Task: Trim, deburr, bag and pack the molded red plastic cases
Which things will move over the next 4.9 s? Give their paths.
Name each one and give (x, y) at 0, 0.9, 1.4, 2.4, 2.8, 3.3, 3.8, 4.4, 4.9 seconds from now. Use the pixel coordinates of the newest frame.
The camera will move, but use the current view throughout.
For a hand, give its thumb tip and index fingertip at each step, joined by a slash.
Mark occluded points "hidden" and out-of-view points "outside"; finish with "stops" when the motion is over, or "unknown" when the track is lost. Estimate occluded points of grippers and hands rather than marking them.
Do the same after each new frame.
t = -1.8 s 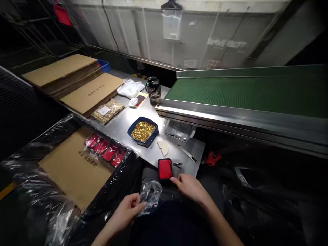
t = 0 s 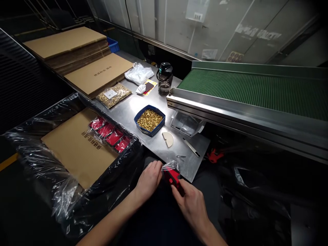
red plastic case with black trim: (172, 178) (173, 184) (166, 190) (166, 188) (168, 189) (169, 195) (167, 192) (162, 192) (151, 186)
small clear plastic bag: (170, 169) (168, 180) (163, 192) (165, 191) (170, 188) (170, 195) (167, 192) (162, 191) (150, 182)
left hand: (161, 170)/(163, 172) (170, 182)/(167, 161) (164, 191)/(166, 173) (169, 195)/(165, 171) (171, 197)/(173, 176) (164, 214)/(167, 193) (156, 189)/(164, 179) (174, 210)/(174, 182) (148, 167)/(150, 169)
right hand: (175, 185)/(177, 190) (186, 176)/(175, 187) (179, 196)/(168, 182) (176, 200)/(175, 199) (180, 175)/(180, 180) (188, 203)/(186, 205) (185, 209)/(181, 209) (175, 186)/(174, 183) (161, 188)/(155, 184)

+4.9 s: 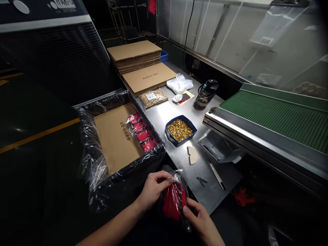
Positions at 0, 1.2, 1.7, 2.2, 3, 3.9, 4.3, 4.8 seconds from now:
red plastic case with black trim: (174, 200) (125, 109) (127, 110) (130, 111) stops
small clear plastic bag: (175, 195) (125, 109) (127, 110) (130, 111) stops
small bunch of brass inserts: hidden hidden hidden hidden hidden (231, 168) (270, 203) (284, 217)
left hand: (175, 179)/(175, 181) (129, 110)/(125, 109) unknown

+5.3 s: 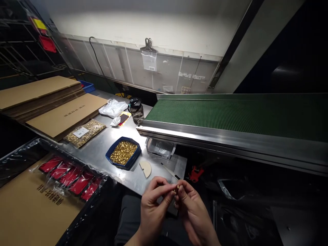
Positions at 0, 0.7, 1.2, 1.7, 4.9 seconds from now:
right hand: (179, 186)/(175, 188) (175, 188)/(167, 192) (178, 190)/(173, 192) (181, 196)/(177, 193) unknown

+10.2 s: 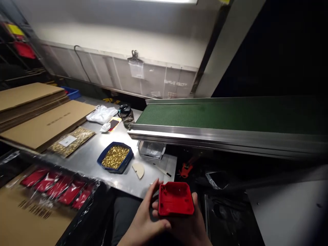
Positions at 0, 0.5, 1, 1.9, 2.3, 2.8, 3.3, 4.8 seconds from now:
red plastic case with black trim: (176, 200) (145, 226) (162, 235) (170, 231) (171, 234) (171, 234) (165, 226) (160, 236)
small metal clippers: hidden (154, 185) (154, 185) (154, 185) (154, 185) (154, 185) (154, 185) (159, 222)
left hand: (171, 226)/(160, 183) (138, 203)/(160, 200) (150, 212)/(176, 229) (159, 207)/(180, 221) (161, 209)/(182, 221) (160, 210)/(182, 225) (156, 206)/(176, 217) (155, 233)/(164, 211)
right hand: (197, 193)/(161, 200) (177, 226)/(178, 233) (170, 201)/(163, 212) (178, 199)/(174, 211) (179, 199)/(175, 210) (181, 202)/(174, 202) (177, 211)/(166, 206) (165, 226)/(159, 216)

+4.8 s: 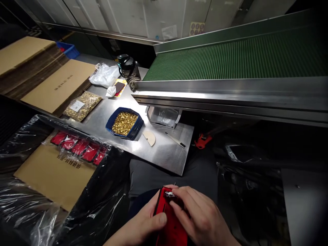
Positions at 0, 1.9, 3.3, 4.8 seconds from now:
red plastic case with black trim: (170, 217) (167, 212) (167, 218) (167, 226)
small metal clippers: (170, 195) hidden (169, 206) (186, 188)
left hand: (164, 217)/(176, 188) (161, 227)/(172, 184) (160, 227)/(172, 188) (159, 212)/(180, 221)

